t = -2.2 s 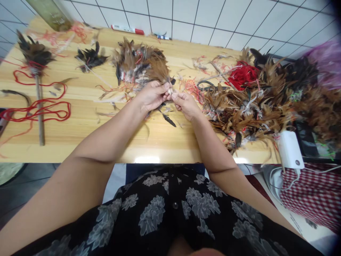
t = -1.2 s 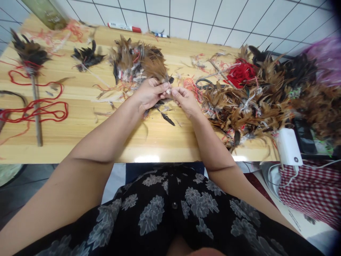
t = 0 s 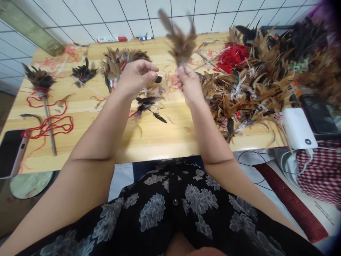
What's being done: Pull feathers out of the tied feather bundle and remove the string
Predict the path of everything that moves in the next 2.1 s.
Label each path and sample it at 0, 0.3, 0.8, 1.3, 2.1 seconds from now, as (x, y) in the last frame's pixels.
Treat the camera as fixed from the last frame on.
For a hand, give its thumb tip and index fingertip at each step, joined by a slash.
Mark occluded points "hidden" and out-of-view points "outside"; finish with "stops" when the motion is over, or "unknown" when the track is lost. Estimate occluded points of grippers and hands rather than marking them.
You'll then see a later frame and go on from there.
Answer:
tied brown feather bundle: (182, 46) (201, 44) (185, 53) (168, 67) (182, 63)
left hand: (162, 75)/(155, 71) (167, 94)/(169, 90) (163, 90)/(165, 88) (157, 91)/(157, 89) (79, 71)/(78, 68)
right hand: (173, 61)/(173, 74) (188, 54)/(188, 72) (173, 64)/(181, 81) (161, 76)/(174, 87) (180, 76)/(184, 84)

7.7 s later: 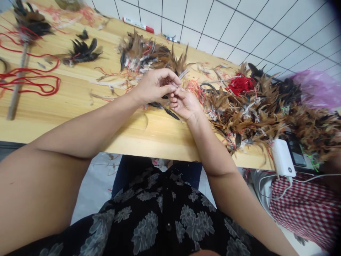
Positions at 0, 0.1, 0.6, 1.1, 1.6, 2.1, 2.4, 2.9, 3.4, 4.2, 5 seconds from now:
tied brown feather bundle: (178, 68) (179, 67) (183, 66) (172, 71) (167, 70) (171, 72) (172, 73) (172, 69) (168, 70) (172, 66) (171, 67)
left hand: (174, 89)/(176, 85) (175, 89)/(176, 85) (176, 75)/(168, 78) (175, 87)/(175, 87) (172, 89)/(171, 88) (171, 94)/(172, 96) (171, 96)/(172, 96) (174, 88)/(175, 88) (169, 94)/(175, 94) (173, 86)/(173, 84) (174, 87)/(173, 84)
right hand: (169, 88)/(175, 90) (170, 89)/(176, 90) (169, 85)/(180, 89) (178, 82)/(176, 93) (173, 85)/(172, 95) (173, 84)/(175, 93) (174, 87)/(176, 92) (174, 90)/(175, 93) unknown

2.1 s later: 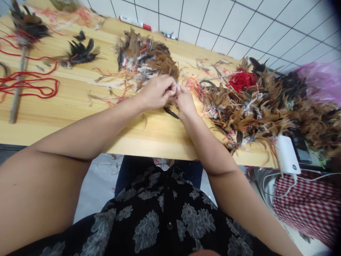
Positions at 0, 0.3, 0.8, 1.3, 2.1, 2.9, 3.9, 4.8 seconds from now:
left hand: (170, 93)/(171, 94) (169, 94)/(170, 95) (172, 86)/(173, 86) (168, 92)/(174, 92) (172, 84)/(171, 82) (172, 86)/(172, 82) (168, 86)/(169, 85) (171, 80)/(171, 84)

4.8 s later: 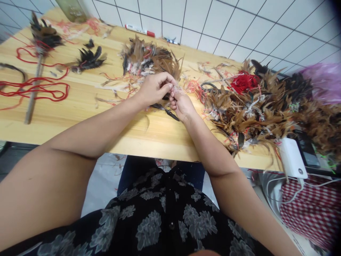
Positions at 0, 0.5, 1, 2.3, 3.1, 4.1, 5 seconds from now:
tied brown feather bundle: (172, 69) (167, 68) (164, 69) (176, 69) (170, 69) (176, 69) (170, 69)
left hand: (173, 83)/(173, 87) (169, 90)/(172, 90) (168, 93)/(170, 91) (170, 90)/(172, 89) (168, 88)/(173, 85) (174, 88)/(175, 83) (172, 89)/(175, 88)

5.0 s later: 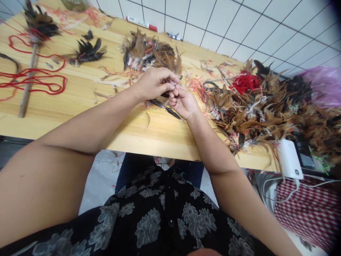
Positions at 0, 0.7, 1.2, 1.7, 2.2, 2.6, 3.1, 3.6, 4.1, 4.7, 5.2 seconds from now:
tied brown feather bundle: (173, 65) (166, 66) (167, 80) (170, 82) (170, 85) (171, 85) (171, 86) (172, 88) (174, 89) (175, 89) (176, 90)
left hand: (174, 87)/(177, 86) (171, 86)/(169, 88) (170, 99)/(167, 99) (175, 93)/(171, 92) (176, 94)/(172, 91) (175, 97)/(172, 92) (176, 99)/(172, 94) (175, 99)/(172, 94) (172, 97)/(173, 93) (172, 97)/(173, 93) (176, 95)/(174, 92)
right hand: (169, 80)/(177, 92) (171, 83)/(177, 87) (169, 95)/(169, 92) (172, 87)/(172, 92) (174, 89)/(172, 89) (172, 95)/(170, 95) (173, 96)/(171, 95) (172, 97)/(171, 97) (173, 96)/(172, 96) (172, 95)/(171, 92) (174, 93)/(174, 95)

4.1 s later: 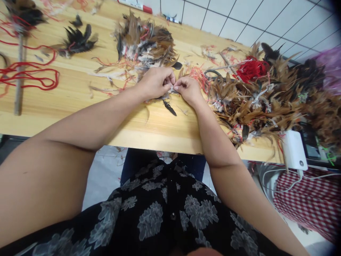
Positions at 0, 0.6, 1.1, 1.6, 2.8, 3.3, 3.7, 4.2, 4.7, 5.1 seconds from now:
tied brown feather bundle: (173, 80) (175, 80) (176, 81) (179, 79) (178, 76) (180, 76) (178, 78) (177, 74) (175, 70) (171, 54)
left hand: (171, 89)/(172, 85) (171, 89)/(172, 84) (176, 86)/(173, 83) (177, 83)/(172, 81) (173, 72)/(165, 73) (178, 70)/(167, 74) (174, 71)/(167, 74) (170, 75)/(167, 75) (182, 72)/(176, 82) (179, 74)/(171, 71)
right hand: (173, 88)/(172, 88) (172, 87)/(171, 84) (173, 85)/(173, 87) (174, 77)/(180, 82) (174, 83)/(178, 87) (170, 82)/(176, 89) (176, 87)/(176, 91) (180, 86)/(178, 89) (177, 74)/(175, 82) (171, 75)/(174, 78)

